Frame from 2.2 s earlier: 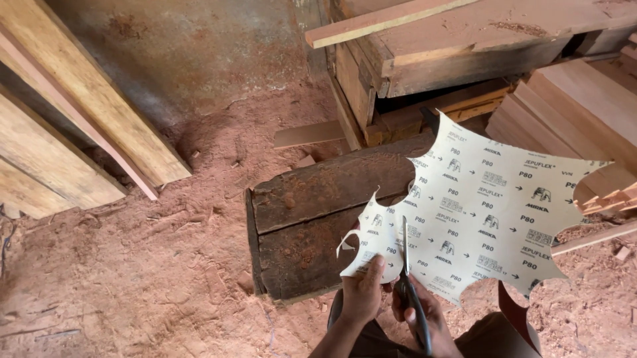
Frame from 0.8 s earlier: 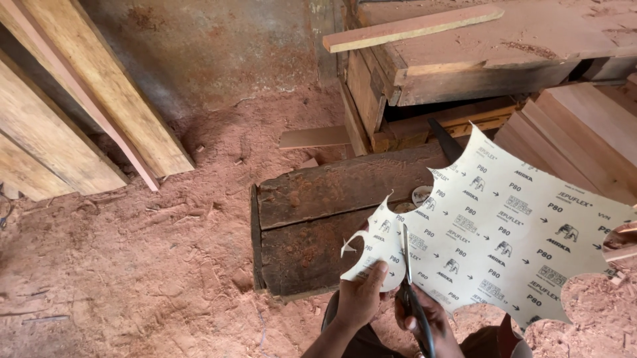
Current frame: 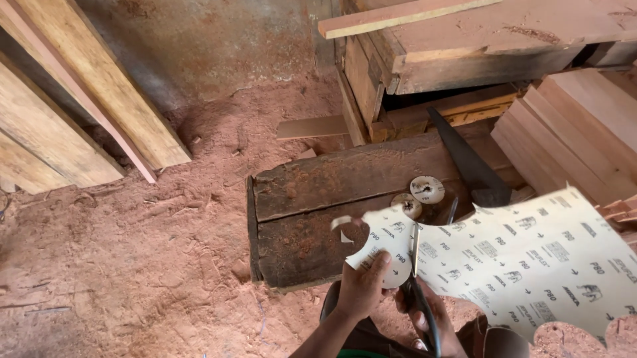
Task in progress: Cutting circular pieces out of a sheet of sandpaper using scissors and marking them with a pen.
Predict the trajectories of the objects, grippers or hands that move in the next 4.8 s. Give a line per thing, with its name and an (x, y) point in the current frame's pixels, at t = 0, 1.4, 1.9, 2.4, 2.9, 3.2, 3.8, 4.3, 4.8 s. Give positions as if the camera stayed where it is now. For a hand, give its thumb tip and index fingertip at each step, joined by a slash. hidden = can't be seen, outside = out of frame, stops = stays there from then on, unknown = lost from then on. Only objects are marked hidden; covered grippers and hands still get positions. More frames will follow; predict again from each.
large scalloped sandpaper sheet: (518, 261) (505, 266) (498, 275) (485, 274) (497, 294) (495, 298) (483, 302) (479, 292) (465, 289)
left hand: (385, 257)/(387, 252) (386, 257)/(392, 266) (382, 262)/(383, 258) (386, 261)/(389, 260) (383, 264)/(382, 254) (382, 262)/(377, 245) (380, 262)/(374, 247) (379, 263)/(379, 255) (376, 266)/(377, 259)
right hand: (411, 313)/(400, 302) (404, 311)/(395, 297) (410, 317)/(398, 300) (421, 315)/(396, 289) (410, 317)/(396, 288) (411, 318)/(403, 281) (408, 313)/(394, 282) (406, 313)/(394, 287) (407, 315)/(395, 298)

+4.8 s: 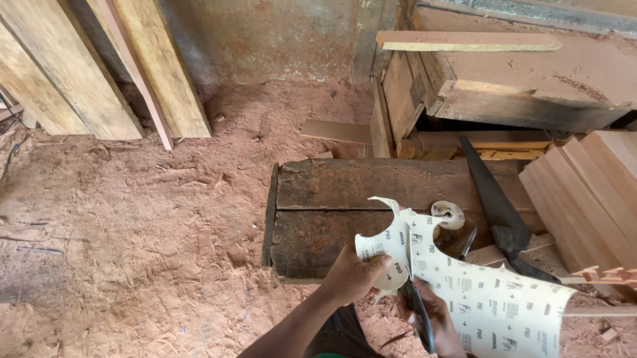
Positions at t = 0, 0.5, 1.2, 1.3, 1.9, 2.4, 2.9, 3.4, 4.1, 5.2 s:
large scalloped sandpaper sheet: (476, 298) (468, 289) (466, 290) (468, 291) (458, 301) (458, 305) (455, 306) (449, 307) (409, 293) (396, 301)
left hand: (388, 261)/(388, 253) (387, 261)/(387, 252) (397, 249)/(395, 253) (397, 249)/(400, 253) (399, 254)/(401, 262) (400, 255)/(398, 268) (402, 258)/(397, 278) (401, 260)/(398, 274) (401, 265)/(394, 279) (398, 269)/(384, 283)

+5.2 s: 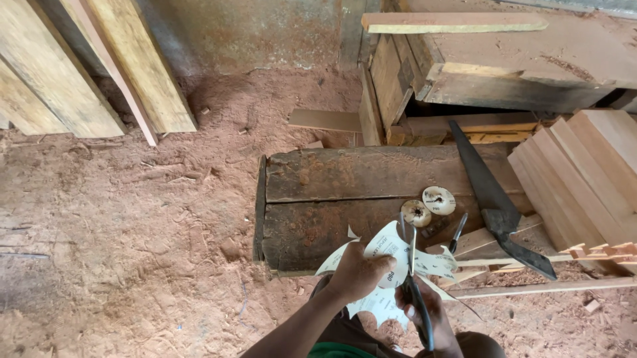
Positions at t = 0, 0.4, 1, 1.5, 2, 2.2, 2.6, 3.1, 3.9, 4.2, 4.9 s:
black-handled scissors: (412, 277) (412, 279) (410, 280) (409, 284) (387, 231) (369, 188) (361, 183) (355, 189) (357, 193) stops
large scalloped sandpaper sheet: (386, 296) (382, 299) (377, 299) (376, 298) (355, 286) (278, 218) (320, 212) (299, 216) (301, 216) (302, 218) (308, 205)
left hand: (387, 264)/(374, 278) (390, 264)/(379, 279) (389, 267)/(380, 277) (386, 269)/(380, 274) (392, 240)/(376, 189) (371, 157)/(345, 120) (342, 141)/(343, 142) (341, 161)/(345, 167) (343, 170)/(348, 177) (342, 170)/(346, 178) (337, 168)/(340, 170)
right hand: (402, 310)/(397, 295) (397, 307)/(397, 300) (397, 314)/(398, 302) (401, 318)/(399, 294) (390, 279)/(383, 274) (371, 230)/(363, 235) (355, 190)/(350, 191) (357, 201)/(349, 206) (352, 207)/(347, 215) (351, 210)/(347, 217) (353, 214)/(345, 203)

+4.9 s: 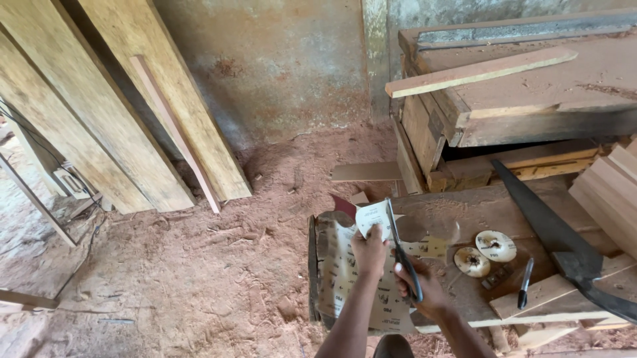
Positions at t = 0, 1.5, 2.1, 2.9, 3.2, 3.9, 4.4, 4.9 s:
black-handled scissors: (400, 251) (478, 304) (478, 306) (474, 308) (473, 309) stops
fresh white sandpaper disc: (373, 221) (456, 274) (456, 272) (452, 275) (451, 274) (449, 276) (447, 279) (444, 280)
left hand: (380, 226)/(383, 228) (464, 279)/(462, 289) (464, 279)/(465, 280) (459, 279)/(459, 284) (457, 278)/(457, 279) (457, 280)/(458, 285) (460, 286)/(458, 290) (455, 288)/(457, 289)
right hand: (398, 269)/(391, 260) (470, 342)/(458, 311) (467, 340)/(460, 321) (468, 342)/(456, 320) (466, 343)/(462, 337) (466, 343)/(460, 327) (463, 338)/(455, 317) (476, 329)/(468, 321)

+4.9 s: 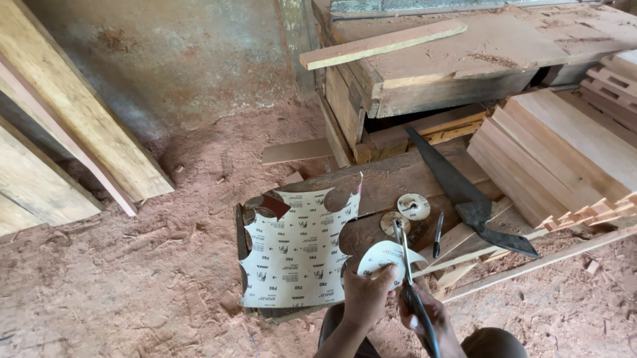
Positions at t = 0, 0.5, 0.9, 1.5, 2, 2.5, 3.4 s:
black-handled scissors: (408, 283) (404, 285) (406, 285) (403, 287) (405, 287) (404, 287) (430, 189)
fresh white sandpaper disc: (383, 264) (380, 266) (380, 269) (375, 268) (378, 273) (374, 272) (328, 297)
left hand: (393, 270)/(396, 271) (389, 271)/(388, 284) (388, 275)/(387, 282) (382, 276)/(382, 284) (386, 281)/(389, 273) (381, 280)/(384, 278) (329, 308)/(326, 288)
right hand: (416, 302)/(408, 294) (405, 306)/(399, 298) (406, 320)/(396, 309) (406, 302)/(396, 302) (406, 322)/(396, 310) (399, 325)/(395, 304) (435, 210)/(436, 194)

